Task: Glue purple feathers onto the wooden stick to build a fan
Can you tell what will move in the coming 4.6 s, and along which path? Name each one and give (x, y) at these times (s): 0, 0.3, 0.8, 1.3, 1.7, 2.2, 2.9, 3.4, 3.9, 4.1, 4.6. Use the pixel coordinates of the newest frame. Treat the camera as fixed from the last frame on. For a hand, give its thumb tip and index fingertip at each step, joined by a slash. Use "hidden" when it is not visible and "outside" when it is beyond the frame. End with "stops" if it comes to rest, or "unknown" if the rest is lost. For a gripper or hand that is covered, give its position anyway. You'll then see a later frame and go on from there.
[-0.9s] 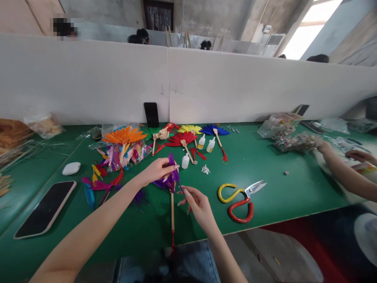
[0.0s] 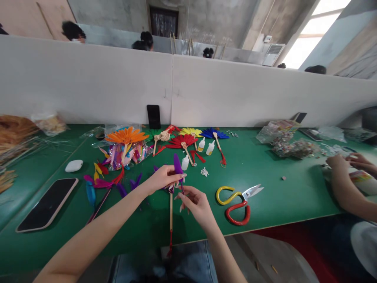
purple feather: (178, 167) (179, 168) (179, 169) (180, 169) (181, 169) (179, 169) (177, 169) (174, 166) (171, 168) (164, 169) (161, 176)
left hand: (187, 176)/(181, 181) (188, 177)/(183, 181) (188, 178)/(183, 183) (188, 177)/(184, 182) (188, 178)/(185, 183) (188, 178)/(184, 182) (186, 177)/(181, 183) (182, 174)/(178, 179) (180, 174)/(176, 180) (174, 176)/(170, 183) (169, 182)/(167, 187)
right hand: (180, 193)/(177, 190) (181, 190)/(179, 192) (181, 194)/(178, 193) (181, 194)/(179, 191) (183, 197)/(179, 193) (185, 199)/(180, 193) (184, 195)/(179, 194) (188, 193)/(182, 193) (195, 194)/(188, 190) (195, 196)/(192, 194) (206, 193)/(200, 193)

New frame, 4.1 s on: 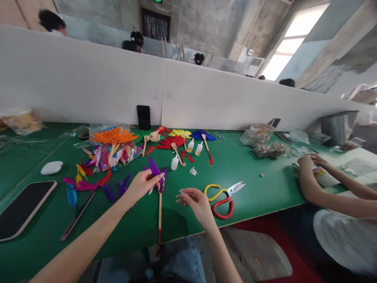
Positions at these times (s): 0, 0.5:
purple feather: (154, 168) (151, 175)
left hand: (164, 175)/(160, 181) (159, 181)/(156, 186)
right hand: (184, 193)/(181, 192) (195, 190)/(189, 191)

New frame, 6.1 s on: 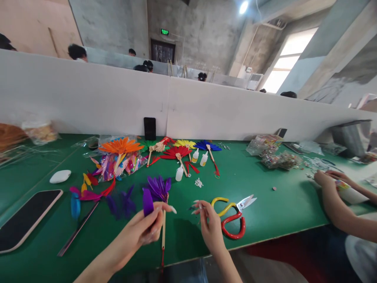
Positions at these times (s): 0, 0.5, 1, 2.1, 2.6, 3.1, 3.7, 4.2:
purple feather: (148, 204) (155, 191) (163, 190) (167, 190) (165, 188) (165, 179) (155, 172) (169, 175)
left hand: (160, 210)/(171, 211) (163, 189)/(173, 194) (167, 186)/(176, 192) (177, 194)/(178, 191) (175, 193)/(176, 188) (170, 186)/(163, 194) (160, 175)/(157, 179) (173, 177)/(166, 184)
right hand: (201, 209)/(196, 204) (192, 212)/(186, 205) (189, 211)/(182, 209) (175, 211)/(174, 215) (174, 211)/(174, 219) (171, 212)/(171, 221) (178, 219)/(174, 225) (162, 222)/(171, 200)

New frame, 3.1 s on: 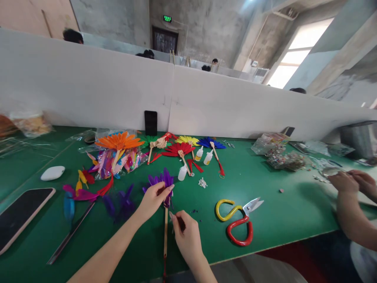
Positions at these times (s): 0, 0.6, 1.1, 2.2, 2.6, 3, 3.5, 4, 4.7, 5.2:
purple feather: (167, 179) (156, 172) (172, 174) (175, 177) (169, 171) (151, 167) (165, 174) (168, 176) (169, 177) (171, 179)
left hand: (174, 188)/(165, 197) (163, 175)/(159, 179) (177, 177)/(168, 184) (180, 181)/(169, 187) (173, 172)/(164, 181) (158, 168)/(154, 175) (169, 178)/(164, 185) (172, 180)/(166, 187) (173, 181)/(168, 188) (175, 183)/(169, 190)
right hand: (174, 216)/(174, 226) (182, 225)/(178, 230) (164, 227)/(174, 203) (163, 227)/(176, 199) stops

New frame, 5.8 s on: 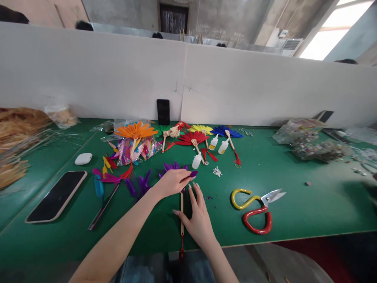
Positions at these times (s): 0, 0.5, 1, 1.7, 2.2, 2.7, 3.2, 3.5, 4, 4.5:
purple feather: (193, 175) (193, 175) (193, 174) (176, 158) (169, 155) (164, 153) (165, 157) (153, 158) (149, 157) (149, 157)
left hand: (192, 179)/(190, 182) (192, 179)/(192, 181) (193, 178)/(192, 181) (183, 161)/(179, 169) (174, 158)/(172, 164) (169, 155)/(164, 164) (171, 159)/(167, 166) (162, 160)/(156, 166) (155, 158)/(151, 164) (156, 158)/(153, 164)

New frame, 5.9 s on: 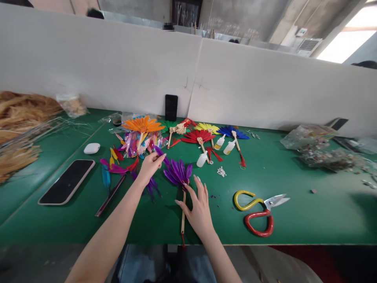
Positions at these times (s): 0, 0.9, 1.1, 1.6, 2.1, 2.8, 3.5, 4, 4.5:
purple feather: (160, 153) (162, 156) (165, 159) (170, 162) (169, 163) (170, 162) (169, 162) (161, 156) (163, 158)
left hand: (167, 156)/(159, 163) (168, 159)/(164, 155) (172, 160)/(169, 162) (175, 163)/(171, 167) (175, 164)/(171, 167) (174, 163)/(173, 166) (174, 164)/(172, 166) (169, 156)/(167, 156) (170, 157)/(173, 160)

